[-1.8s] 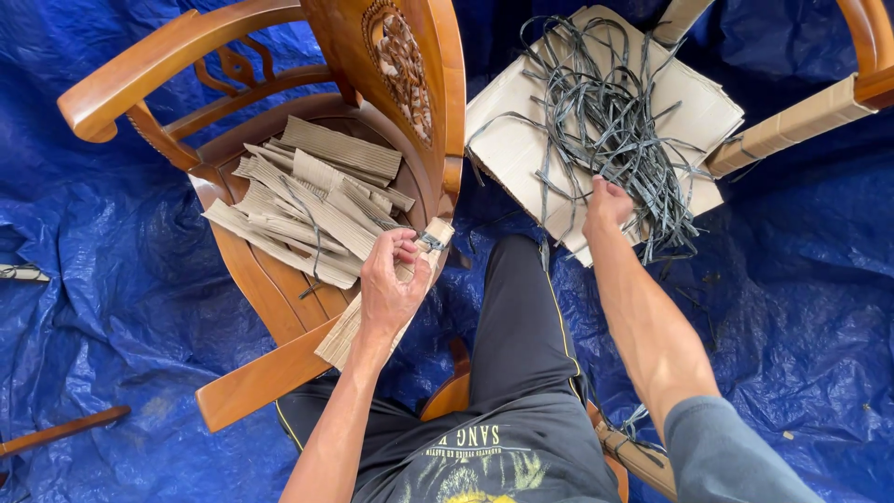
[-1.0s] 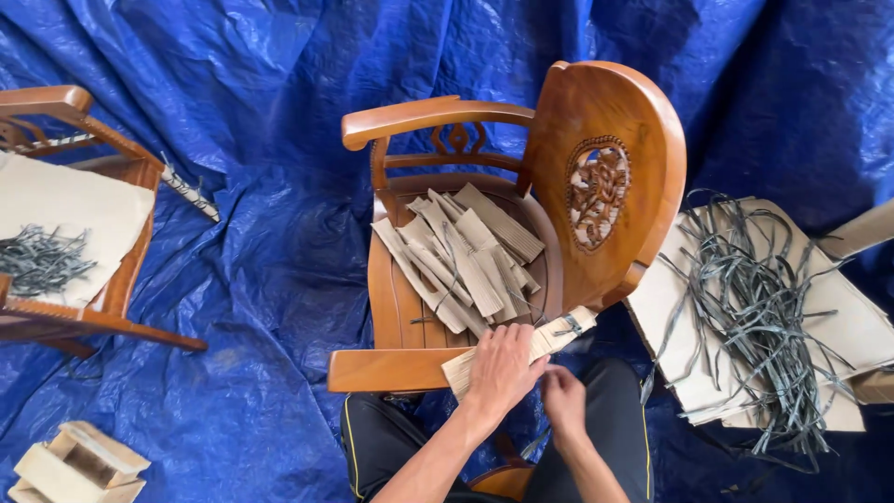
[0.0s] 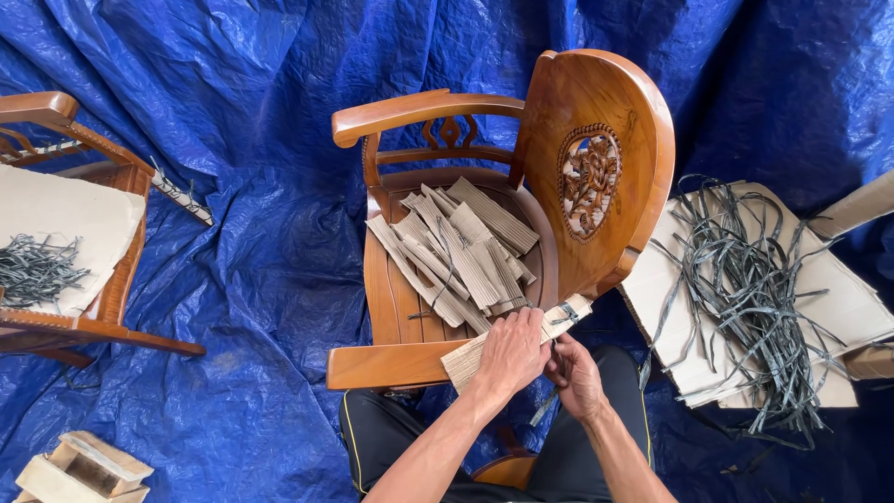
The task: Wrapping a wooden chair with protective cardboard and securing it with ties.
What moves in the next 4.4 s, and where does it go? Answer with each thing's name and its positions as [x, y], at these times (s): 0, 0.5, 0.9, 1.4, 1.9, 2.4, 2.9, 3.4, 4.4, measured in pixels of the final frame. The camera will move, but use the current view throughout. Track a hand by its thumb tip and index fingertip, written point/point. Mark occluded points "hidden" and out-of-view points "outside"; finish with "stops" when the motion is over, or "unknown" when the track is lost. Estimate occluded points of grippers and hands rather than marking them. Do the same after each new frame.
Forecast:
corrugated cardboard wrap strip: [517, 341] [514, 337] [508, 346] [511, 343] [511, 336] [509, 338] [493, 338] [501, 339] [506, 341]
dark plastic tie: [553, 366] [550, 345] [537, 321] [540, 328] [544, 324] [536, 329] [535, 315] [540, 318] [535, 323]
left hand: [545, 343]/[535, 322] [550, 337]/[529, 317] [537, 305]/[532, 304] [537, 313]/[541, 305] [538, 319]/[539, 310] [533, 327]/[540, 316] [535, 336]/[538, 327] [527, 309]/[524, 314] [528, 296]/[519, 299]
right hand: [559, 347]/[543, 329] [553, 327]/[543, 330] [546, 331]/[539, 338] [557, 348]/[547, 355] [559, 324]/[552, 328] [552, 316]/[550, 323] [538, 292]/[542, 302] [566, 274]/[561, 275] [527, 322]/[527, 303]

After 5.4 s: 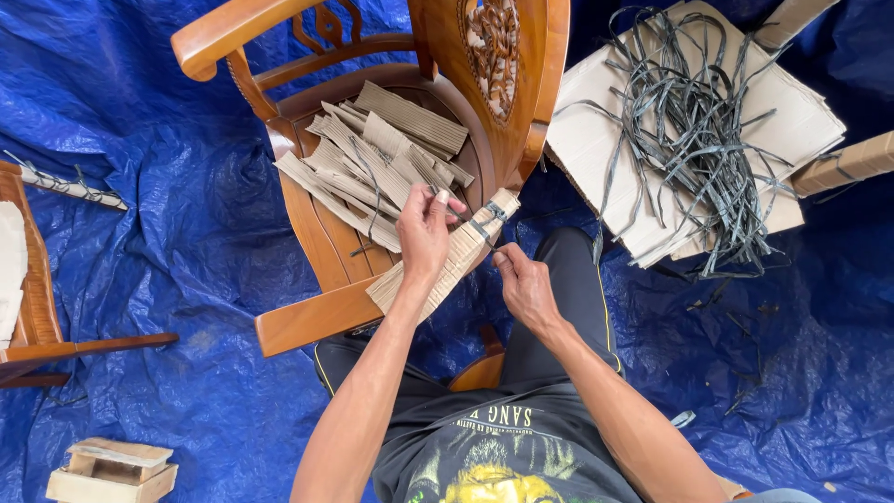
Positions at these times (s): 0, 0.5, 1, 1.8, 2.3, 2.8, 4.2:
left hand: [442, 191]/[447, 199] [487, 248]/[496, 225] [491, 216]/[495, 208] [436, 183]/[449, 189] [459, 192]/[468, 195] [480, 229]/[481, 223] [494, 229]/[498, 217]
right hand: [498, 256]/[496, 260] [504, 236]/[511, 243] [489, 236]/[494, 229] [502, 256]/[496, 264] [535, 261]/[524, 263] [484, 218]/[487, 220] [483, 225]/[477, 220]

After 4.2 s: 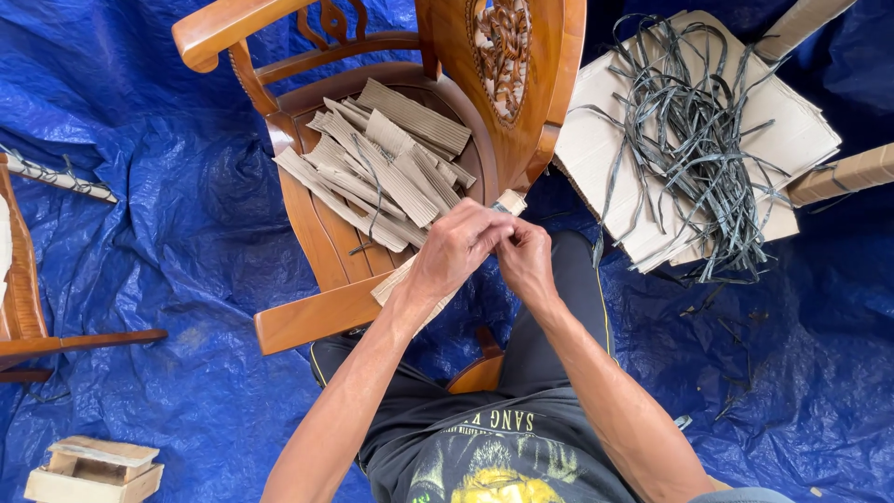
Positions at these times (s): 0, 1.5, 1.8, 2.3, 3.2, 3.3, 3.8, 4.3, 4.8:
dark plastic tie: [500, 228] [484, 226] [485, 228] [484, 228] [484, 233] [484, 234] [481, 238] [484, 235] [360, 157]
left hand: [505, 232]/[510, 220] [471, 210]/[468, 216] [473, 209]/[469, 210] [470, 238]/[469, 206] [468, 231]/[482, 212] [471, 234]/[485, 215] [470, 238]/[473, 218] [466, 228]/[461, 226] [357, 149]/[360, 149]
right hand: [493, 227]/[486, 222] [488, 240]/[496, 240] [491, 245]/[499, 250] [491, 243]/[495, 245] [509, 237]/[498, 234] [500, 236]/[495, 227] [489, 251]/[493, 241] [491, 251]/[492, 250] [519, 264]/[519, 258]

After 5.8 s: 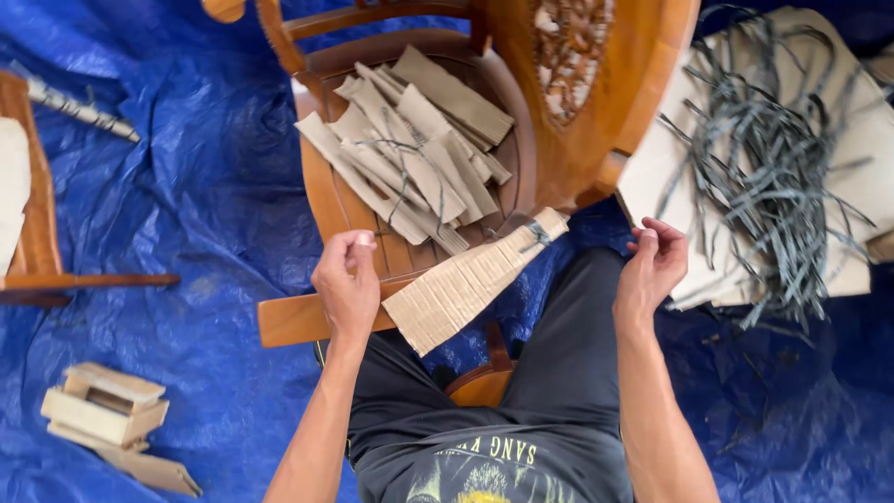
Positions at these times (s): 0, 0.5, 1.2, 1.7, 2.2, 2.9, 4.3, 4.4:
corrugated cardboard wrap strip: [472, 281] [471, 284] [449, 275] [433, 302] [460, 284] [454, 272] [446, 283] [446, 282]
dark plastic tie: [404, 177] [404, 177] [367, 156] [430, 249] [604, 254] [514, 266] [494, 238] [501, 233]
left hand: [369, 240]/[368, 237] [360, 227]/[357, 222] [375, 156]/[374, 154] [410, 251]/[421, 230] [478, 273]/[468, 247] [504, 259]/[493, 225] [490, 231]/[498, 219] [490, 230]/[498, 219]
right hand: [645, 232]/[645, 226] [436, 251]/[432, 244] [433, 228]/[432, 228] [454, 225]/[417, 231] [608, 262]/[577, 259] [512, 245]/[503, 239] [525, 213]/[515, 230] [521, 198]/[512, 216]

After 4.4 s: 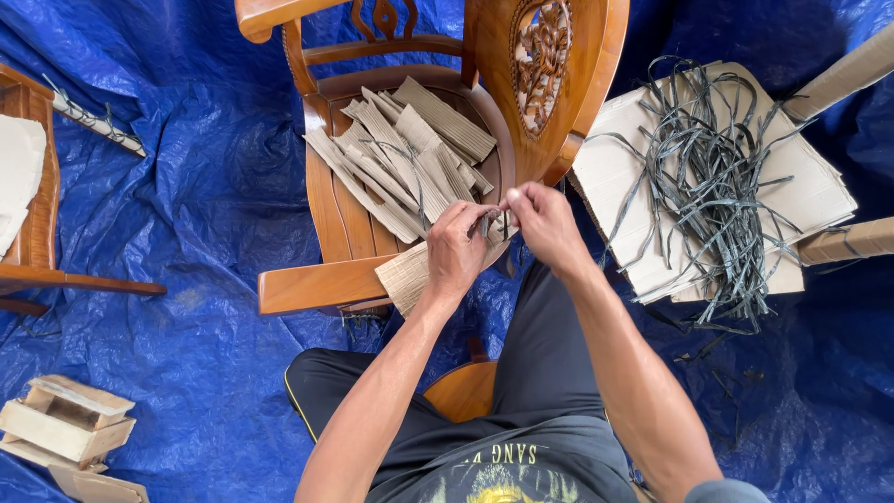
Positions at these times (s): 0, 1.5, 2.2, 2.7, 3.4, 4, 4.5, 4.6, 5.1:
corrugated cardboard wrap strip: [447, 263] [457, 259] [464, 250] stops
dark plastic tie: [494, 221] [496, 231] [506, 230] [516, 218] [513, 215] [512, 222] [516, 226] stops
left hand: [485, 221]/[492, 210] [477, 196]/[475, 204] [497, 202]/[491, 201] [516, 227]/[516, 217] [502, 222]/[512, 208] [492, 223]/[510, 215] [503, 228]/[496, 224] stops
right hand: [511, 195]/[503, 212] [494, 237]/[488, 232] [518, 245]/[521, 243] [511, 218]/[511, 214] [511, 217]/[503, 225] [523, 224]/[514, 228] [513, 235]/[518, 231] [509, 232]/[515, 228] [516, 233]/[524, 234]

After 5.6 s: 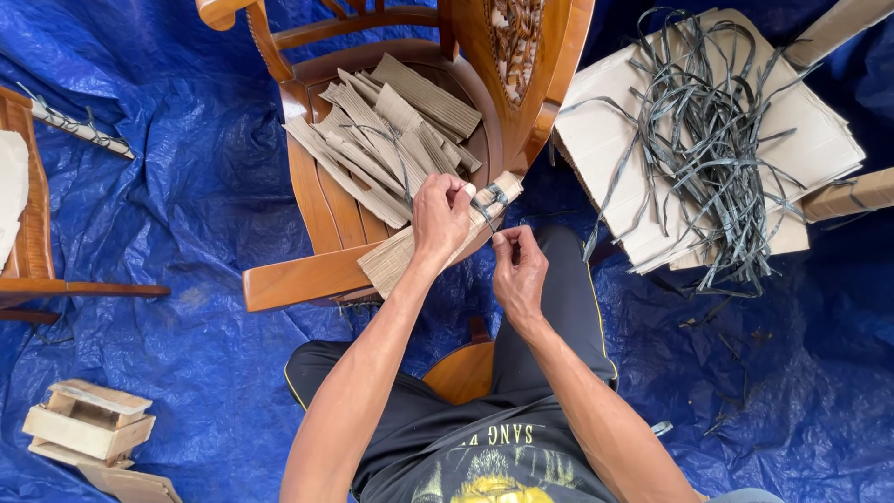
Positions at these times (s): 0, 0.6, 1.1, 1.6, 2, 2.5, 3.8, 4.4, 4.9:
long dark plastic tie: [615, 176] [615, 176] [615, 176] [615, 169] [625, 163] [567, 178] [454, 252] [439, 223] [459, 247]
left hand: [466, 191]/[463, 196] [463, 186]/[460, 182] [437, 225]/[425, 207] [439, 269]/[417, 228] [437, 264]/[418, 229] [432, 258]/[416, 224] [450, 239]/[439, 202] [442, 198]/[432, 199] [449, 221]/[446, 213]
right hand: [499, 232]/[500, 242] [495, 238]/[492, 238] [559, 233]/[553, 238] [606, 194]/[612, 195] [609, 181]/[611, 182] [536, 232]/[545, 220] [463, 218]/[459, 237] [461, 227]/[458, 241] [470, 242]/[475, 257]

